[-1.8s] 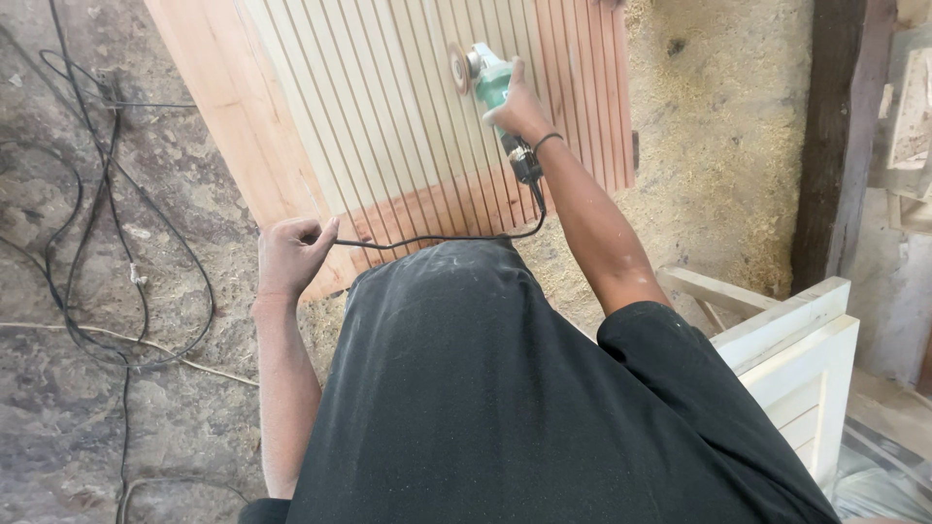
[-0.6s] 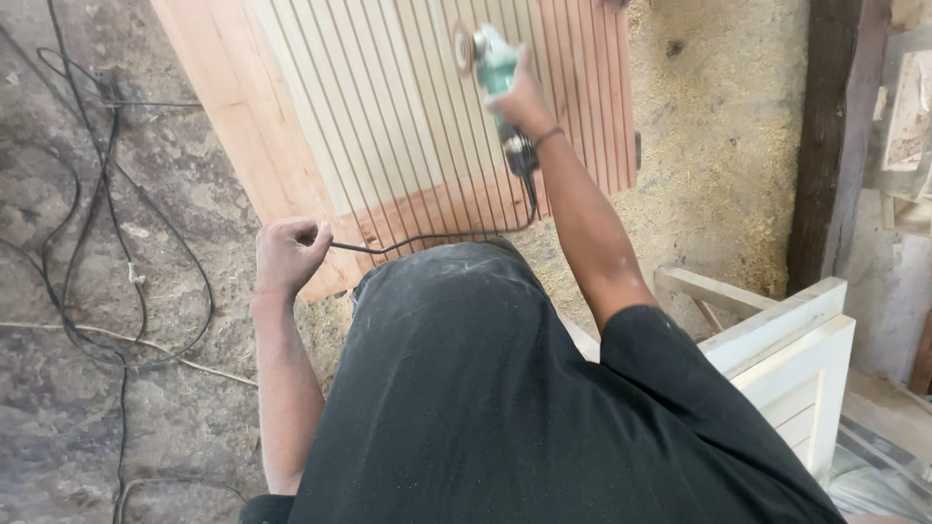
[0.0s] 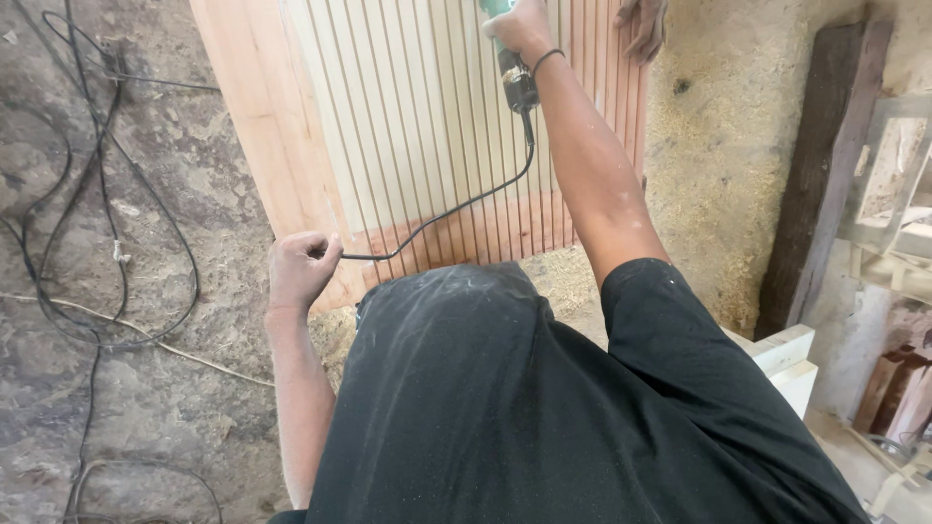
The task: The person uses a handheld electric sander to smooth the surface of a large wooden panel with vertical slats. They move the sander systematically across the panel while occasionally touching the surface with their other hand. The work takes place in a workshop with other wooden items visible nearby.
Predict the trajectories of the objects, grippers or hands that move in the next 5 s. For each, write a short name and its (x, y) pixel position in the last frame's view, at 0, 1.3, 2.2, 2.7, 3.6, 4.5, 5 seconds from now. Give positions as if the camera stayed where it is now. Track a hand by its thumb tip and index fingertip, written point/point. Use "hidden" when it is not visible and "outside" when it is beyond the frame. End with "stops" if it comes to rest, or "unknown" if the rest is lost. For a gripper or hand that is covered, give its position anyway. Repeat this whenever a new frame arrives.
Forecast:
green electric sander: (504, 23) (509, 116) (518, 248) (524, 232) outside outside (491, 65)
black power cord: (437, 218) (435, 261) (448, 285) (425, 258) (412, 228) (413, 229) (427, 249)
left hand: (336, 239)/(323, 258) (344, 234)/(328, 253) (371, 247)/(353, 260) (345, 211)/(355, 192) (319, 164)/(309, 142) stops
right hand: (489, 33)/(505, 24) (497, 138)/(537, 82) (510, 272)/(536, 217) (511, 254)/(538, 207) (463, 11)/outside (466, 15)/outside (474, 83)/(515, 14)

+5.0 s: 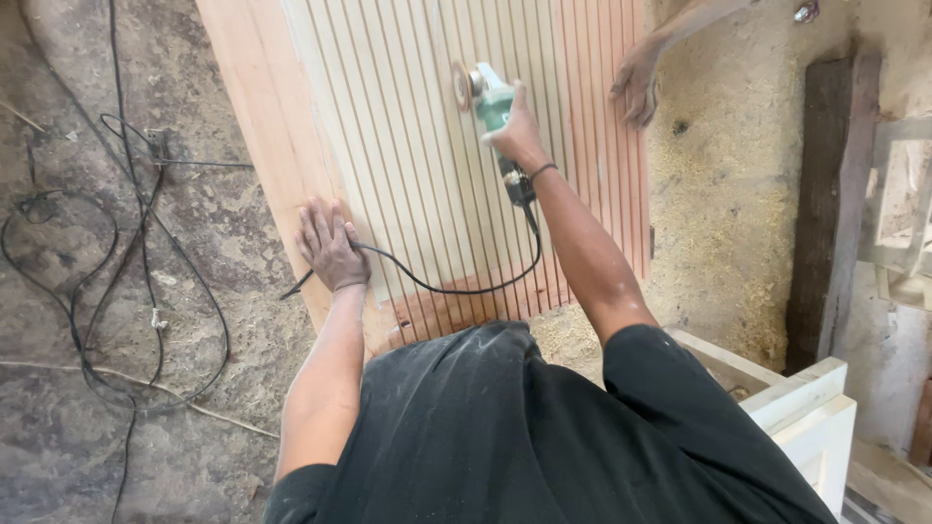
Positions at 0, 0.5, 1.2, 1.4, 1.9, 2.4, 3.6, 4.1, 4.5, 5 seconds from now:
green electric sander: (498, 115) (512, 198) (515, 270) (511, 285) (518, 312) (569, 301) (564, 216) (561, 211) stops
black power cord: (446, 291) (431, 276) (439, 309) (432, 314) (428, 311) (429, 305) (455, 295) stops
left hand: (346, 215)/(336, 193) (340, 195)/(330, 171) (393, 258)/(392, 234) (394, 273)/(393, 249) (386, 273)/(382, 250) (387, 292)/(383, 271) (410, 304)/(396, 289) (406, 303)/(395, 285) (417, 299)/(401, 286) (416, 296)/(402, 285)
right hand: (484, 133)/(518, 69) (499, 217)/(530, 163) (507, 293)/(534, 242) (505, 308)/(530, 258) (506, 333)/(533, 289) (556, 307)/(579, 284) (560, 227)/(559, 184) stops

